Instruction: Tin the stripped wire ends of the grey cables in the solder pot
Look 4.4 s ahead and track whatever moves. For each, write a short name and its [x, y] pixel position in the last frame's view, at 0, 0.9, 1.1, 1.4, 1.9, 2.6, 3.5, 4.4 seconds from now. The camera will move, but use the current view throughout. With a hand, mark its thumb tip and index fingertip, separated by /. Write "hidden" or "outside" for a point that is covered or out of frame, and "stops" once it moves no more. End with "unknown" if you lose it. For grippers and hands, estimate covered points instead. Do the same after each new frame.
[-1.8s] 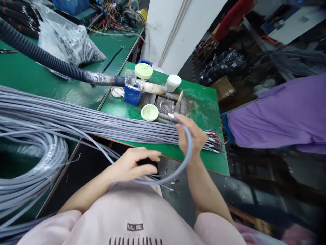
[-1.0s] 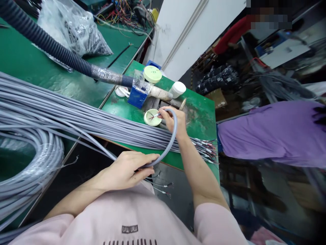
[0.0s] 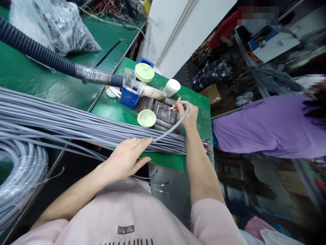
grey cable with stripped ends: [164, 135] [141, 200] [143, 206] [145, 211] [149, 215] [151, 203] [149, 207] hidden
left hand: [149, 158]/[154, 140] [151, 168]/[154, 164] [152, 174]/[154, 169] [152, 176]/[153, 173] [169, 184]/[163, 188] [163, 177]/[160, 178] [158, 167]/[155, 172] [152, 160]/[153, 153]
right hand: [177, 103]/[174, 105] [156, 184]/[147, 186] [158, 190]/[148, 190] [157, 192]/[148, 193] [165, 201]/[157, 201] [156, 187]/[156, 191] [158, 183]/[156, 190] unknown

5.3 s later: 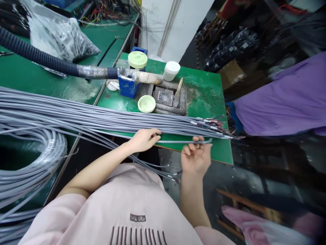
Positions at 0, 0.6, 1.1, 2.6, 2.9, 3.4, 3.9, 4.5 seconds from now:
grey cable with stripped ends: [171, 142] [154, 155] [159, 167] [159, 151] [159, 150] [165, 148] stops
left hand: [161, 139]/[163, 137] [152, 138]/[154, 139] [156, 139]/[153, 142] [144, 132]/[145, 122] stops
right hand: [213, 143]/[200, 138] [156, 166]/[154, 173] [157, 155]/[152, 158] [150, 102]/[150, 106] [151, 101]/[151, 105] [167, 93]/[169, 95] stops

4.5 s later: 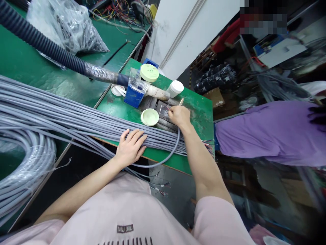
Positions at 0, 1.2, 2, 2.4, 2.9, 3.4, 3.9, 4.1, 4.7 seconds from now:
grey cable with stripped ends: [160, 163] [156, 185] [159, 186] [152, 191] [152, 191] [151, 187] [150, 182] [172, 194] [162, 170]
left hand: [145, 146]/[147, 136] [153, 159]/[152, 155] [160, 167]/[159, 167] [156, 171]/[156, 171] [158, 176]/[158, 173] [151, 167]/[153, 164] [145, 151]/[147, 151] [151, 155]/[153, 148] [135, 142]/[135, 134]
right hand: [170, 111]/[170, 113] [155, 160]/[154, 146] [167, 152]/[168, 160] [156, 162]/[153, 158] [174, 142]/[176, 150] [154, 152]/[154, 158] [150, 166]/[141, 164] [165, 150]/[161, 144] [165, 110]/[161, 110]

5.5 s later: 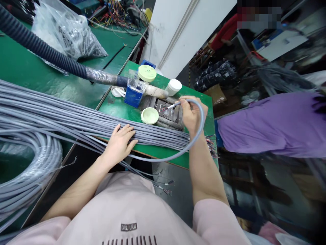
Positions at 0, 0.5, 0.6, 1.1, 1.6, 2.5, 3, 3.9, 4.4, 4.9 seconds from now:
grey cable with stripped ends: [168, 159] [165, 144] [164, 143] [171, 163] [154, 185] [147, 168] [151, 178] [151, 174] [156, 176] [157, 175]
left hand: [136, 140]/[137, 133] [137, 139]/[138, 132] [137, 139]/[138, 132] [139, 140]/[139, 133] [149, 151]/[143, 164] [141, 149]/[137, 152] [147, 154]/[142, 156] [147, 154]/[142, 155] [150, 152]/[148, 155] [153, 149]/[148, 150]
right hand: [182, 100]/[178, 101] [184, 99]/[181, 101] [182, 99]/[179, 101] [187, 112]/[181, 109] [155, 173]/[143, 173] [143, 167]/[146, 181] [145, 158]/[143, 158] [147, 151]/[147, 155] [153, 151]/[153, 154] [153, 149]/[153, 152]

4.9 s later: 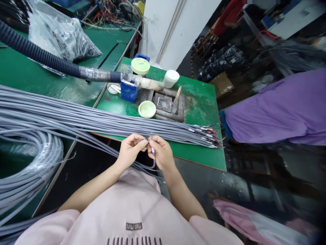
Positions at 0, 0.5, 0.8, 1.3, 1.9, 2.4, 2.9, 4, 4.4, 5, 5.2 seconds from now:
grey cable with stripped ends: [153, 165] [165, 157] [167, 153] [167, 150] [167, 150] [168, 149] [165, 149] [188, 188] hidden hidden hidden
grey cable with stripped ends: hidden hidden hidden hidden hidden hidden hidden hidden [155, 171] [172, 179] [161, 181]
left hand: [148, 140]/[144, 142] [152, 139]/[153, 138] [143, 130]/[146, 128] [143, 130]/[145, 129] [143, 130]/[145, 128] [142, 130]/[144, 128] [143, 130]/[145, 129] [144, 133]/[145, 132] [153, 138]/[152, 136] [157, 157]/[157, 150] [151, 145]/[150, 141]
right hand: [149, 140]/[149, 144] [168, 120]/[171, 123] [177, 105]/[176, 108] [170, 102]/[169, 104] [170, 102]/[169, 104] [170, 102]/[169, 104] [169, 110]/[172, 114] [217, 164]/[217, 166] [174, 173]/[170, 171] [182, 160]/[172, 154] [163, 162]/[154, 159]

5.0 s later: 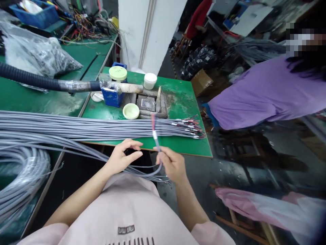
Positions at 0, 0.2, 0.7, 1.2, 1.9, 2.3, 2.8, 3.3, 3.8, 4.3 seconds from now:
grey cable with stripped ends: [157, 171] [147, 174] [144, 172] [143, 172] [137, 163] [137, 163] [137, 157] [143, 151] [144, 150] [146, 145]
left hand: [141, 153]/[141, 146] [133, 142]/[133, 140] [123, 134]/[125, 138] [122, 136]/[124, 140] [120, 148]/[121, 147] [119, 156]/[118, 159] [138, 139]/[136, 140] [125, 136]/[124, 131] [121, 137]/[122, 129] [121, 136]/[121, 129]
right hand: [163, 151]/[155, 148] [148, 157]/[140, 155] [144, 158]/[136, 159] [142, 158]/[135, 160] [140, 161]/[135, 168] [141, 162]/[135, 168] [136, 142]/[135, 133] [137, 108]/[143, 115] [130, 109]/[133, 113] [148, 98]/[150, 104]

